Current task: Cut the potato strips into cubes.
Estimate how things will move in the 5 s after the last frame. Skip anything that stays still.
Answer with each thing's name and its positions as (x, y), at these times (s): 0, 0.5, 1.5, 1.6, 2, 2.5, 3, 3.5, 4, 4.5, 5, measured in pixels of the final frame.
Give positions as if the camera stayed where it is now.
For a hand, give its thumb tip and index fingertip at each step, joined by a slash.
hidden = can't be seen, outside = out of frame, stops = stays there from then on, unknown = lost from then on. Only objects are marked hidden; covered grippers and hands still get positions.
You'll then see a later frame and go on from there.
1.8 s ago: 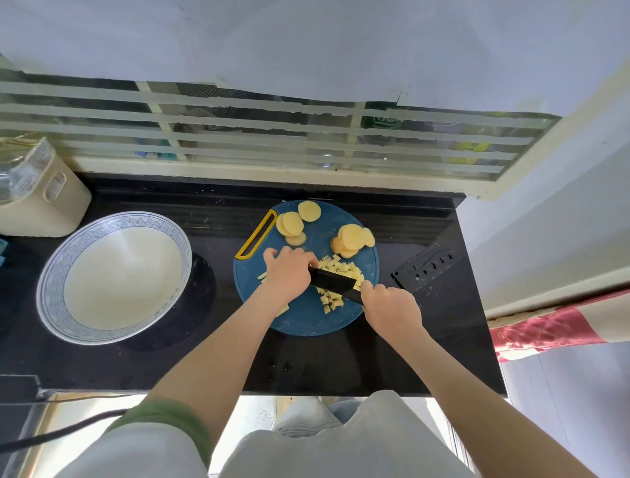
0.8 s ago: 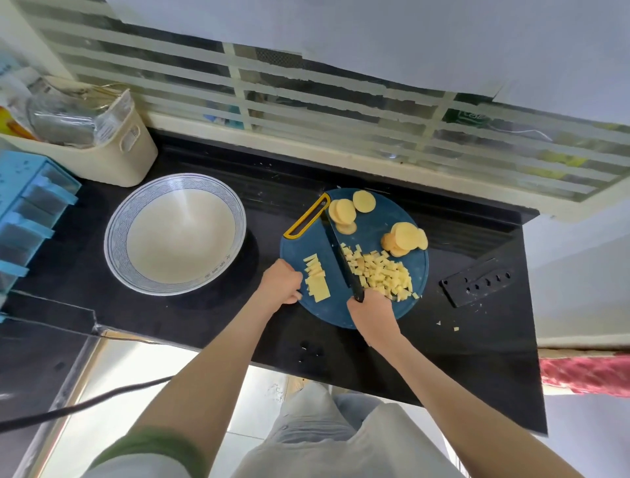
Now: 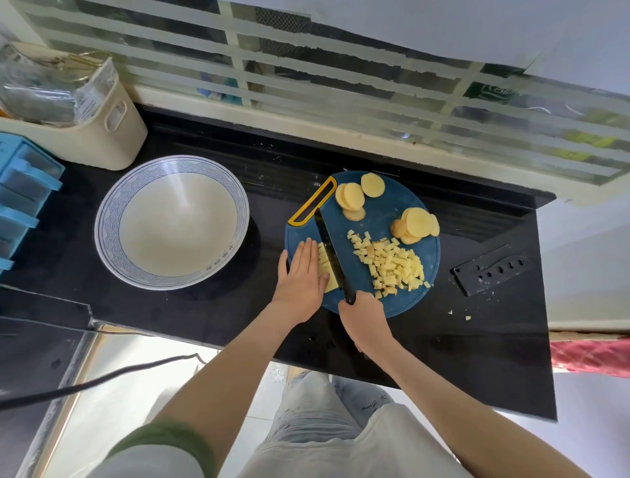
black kitchen knife: (336, 264) (335, 268) (371, 260) (378, 262) (395, 273) (399, 271) (399, 267) (403, 273) (406, 276) (411, 277) (389, 267)
left hand: (324, 269)/(313, 240) (324, 271)/(313, 243) (314, 256)/(328, 232) (325, 250)/(346, 236) (367, 249)/(391, 242) (380, 250)/(392, 246) (380, 249)/(403, 244) (390, 253)/(413, 248) (399, 260)/(423, 252) (400, 263)/(428, 249) (336, 275)/(305, 238)
right hand: (345, 299)/(345, 306) (345, 303)/(348, 310) (393, 289)/(399, 291) (402, 289)/(410, 290) (425, 299)/(429, 296) (428, 291)/(433, 289) (429, 285)/(432, 281) (434, 294)/(437, 291) (437, 304)/(441, 297) (443, 297)/(444, 293) (399, 285)/(406, 291)

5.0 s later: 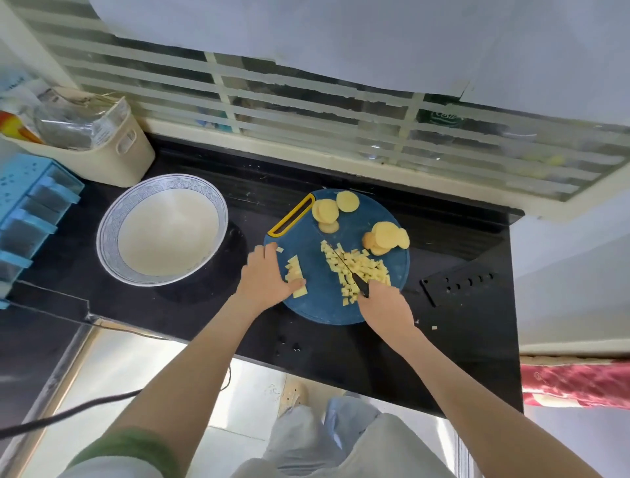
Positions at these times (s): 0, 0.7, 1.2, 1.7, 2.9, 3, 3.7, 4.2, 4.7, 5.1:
black kitchen knife: (352, 274) (324, 266) (325, 267) (320, 263) (307, 263) (306, 264) (307, 266) (316, 255) (332, 249) (345, 239)
bunch of potato strips: (295, 276) (295, 276) (287, 269) (292, 264) (284, 263) (284, 263) (286, 265) (285, 268) (288, 276) (290, 263)
left hand: (303, 280)/(278, 246) (279, 246)/(278, 243) (304, 299)/(296, 248) (310, 284)/(296, 244) (292, 266)/(286, 241) (292, 263)/(287, 241) (293, 267)/(290, 246) (291, 259)/(286, 236) (303, 236)/(307, 233) (332, 239)/(332, 241)
right hand: (361, 291)/(368, 297) (330, 287)/(333, 297) (332, 292)/(336, 301) (326, 291)/(329, 302) (312, 293)/(311, 301) (312, 296)/(312, 303) (314, 296)/(316, 303) (322, 293)/(320, 301) (333, 292)/(333, 297) (341, 285)/(345, 290)

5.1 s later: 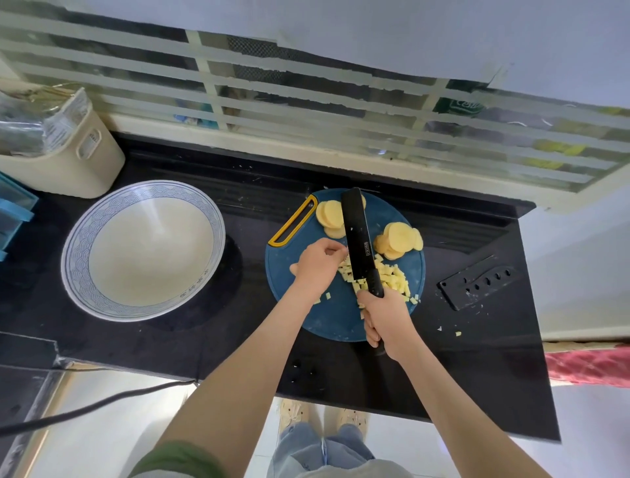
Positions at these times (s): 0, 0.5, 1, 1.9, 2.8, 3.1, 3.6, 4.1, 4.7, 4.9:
black kitchen knife: (361, 246) (388, 246) (393, 247) (358, 251) (330, 285) (341, 271) (320, 280) (314, 280) (313, 282) (310, 271)
bunch of potato strips: (313, 284) (317, 266) (317, 266) (313, 282) (304, 284) (304, 285) (300, 287) (297, 288) stops
left hand: (346, 246)/(346, 249) (359, 229)/(370, 237) (340, 225)/(368, 250) (314, 258)/(311, 245) (300, 260)/(302, 253) (301, 264)/(300, 254) (310, 294)/(294, 264) (293, 265)/(293, 263) (294, 269)/(293, 269) (295, 270)/(294, 270)
right hand: (360, 297)/(366, 303) (376, 291)/(391, 308) (381, 289)/(395, 308) (362, 290)/(368, 303) (340, 325)/(344, 336) (347, 309)/(348, 320) (336, 313)/(337, 324) (328, 316)/(330, 330) (329, 320)/(331, 328) (326, 311)/(328, 319)

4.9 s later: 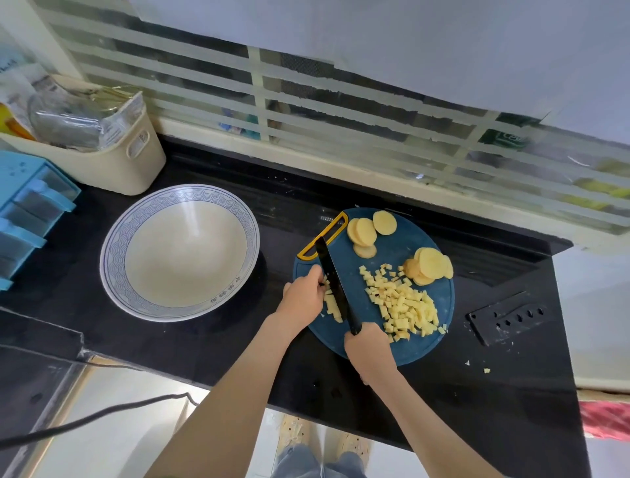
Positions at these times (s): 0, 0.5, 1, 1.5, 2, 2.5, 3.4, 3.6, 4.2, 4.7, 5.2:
black kitchen knife: (337, 288) (350, 292) (345, 296) (341, 302) (339, 299) (336, 304) (363, 281) (375, 280) (391, 310) (408, 309) (413, 312)
left hand: (322, 284)/(321, 284) (321, 282)/(323, 287) (321, 291)/(319, 299) (324, 298)/(323, 300) (323, 298)/(322, 300) (323, 309)/(322, 306) (343, 288)/(355, 277) (344, 292)/(357, 272) (347, 276)/(376, 280) (387, 279)/(405, 273) (403, 274)/(405, 273)
right hand: (350, 331)/(352, 339) (364, 336)/(362, 347) (358, 337)/(356, 349) (352, 341)/(351, 351) (351, 340)/(350, 348) (351, 345)/(352, 353) (377, 332)/(386, 339) (384, 334)/(396, 341) (425, 334)/(430, 331) (440, 328)/(446, 324) (448, 324)/(450, 317)

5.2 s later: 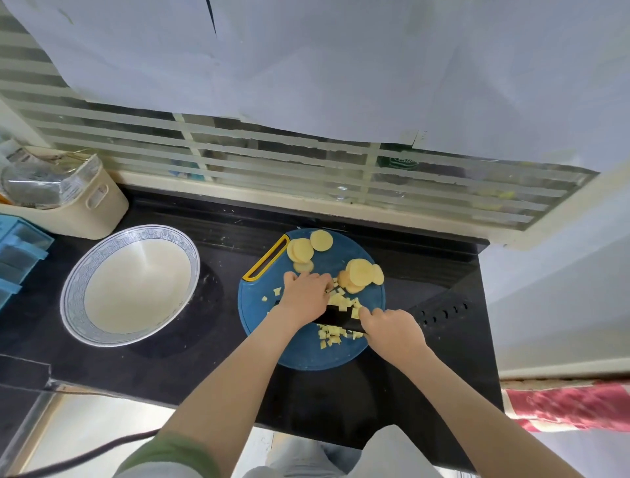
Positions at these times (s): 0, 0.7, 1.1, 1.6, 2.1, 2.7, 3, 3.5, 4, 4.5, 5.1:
black kitchen knife: (340, 318) (331, 308) (314, 307) (319, 292) (333, 303) (326, 313) (333, 296) (329, 289) (334, 283) (330, 282) (342, 272)
left hand: (326, 285)/(332, 284) (276, 283)/(280, 260) (276, 316)/(282, 304) (293, 291)/(311, 270) (293, 265)/(298, 265) (292, 286)/(311, 272) (256, 302)/(257, 304) (281, 295)/(284, 284) (295, 298)/(304, 286) (292, 334)/(281, 317) (296, 268)/(291, 269)
right hand: (371, 326)/(371, 320) (361, 325)/(369, 321) (339, 327)/(348, 331) (329, 332)/(342, 342) (355, 320)/(363, 322) (349, 325)/(359, 323) (354, 317)/(363, 321) (350, 311)/(358, 317) (352, 307)/(357, 316) (350, 306)/(354, 315) (358, 295)/(361, 306)

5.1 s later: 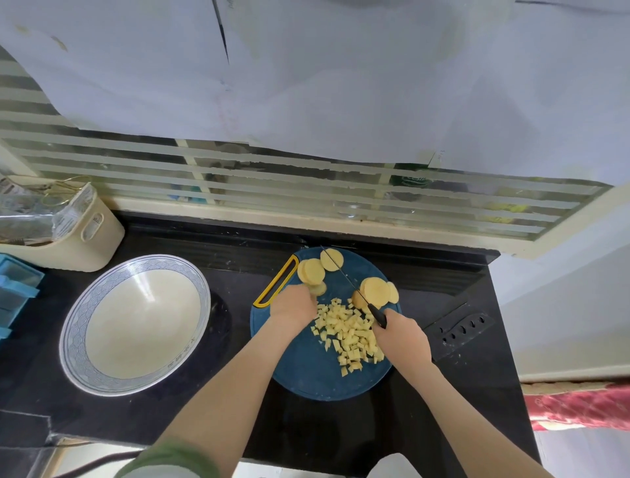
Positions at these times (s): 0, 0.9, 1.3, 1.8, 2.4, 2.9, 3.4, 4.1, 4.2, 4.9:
black kitchen knife: (359, 294) (353, 283) (340, 281) (303, 325) (295, 329) (291, 326) (289, 330) (292, 327) (297, 325) (291, 330)
stack of round potato slices: (311, 271) (313, 271) (293, 287) (275, 335) (278, 334) (278, 335) (277, 336) (271, 339) (273, 337) (280, 335)
left hand: (311, 292)/(304, 292) (313, 271)/(301, 275) (291, 285)/(283, 294) (268, 333)/(254, 329) (275, 329)/(265, 333) (271, 331)/(266, 333) (272, 331)/(266, 333) (269, 330)/(255, 328) (267, 330)/(251, 324) (278, 327)/(268, 323)
right hand: (377, 318)/(382, 329) (366, 308)/(370, 317) (351, 314)/(353, 325) (314, 362)/(319, 376) (304, 364)/(310, 376) (301, 363)/(302, 374) (302, 370)/(304, 377) (303, 366)/(301, 377) (307, 364)/(305, 372) (302, 370)/(302, 379)

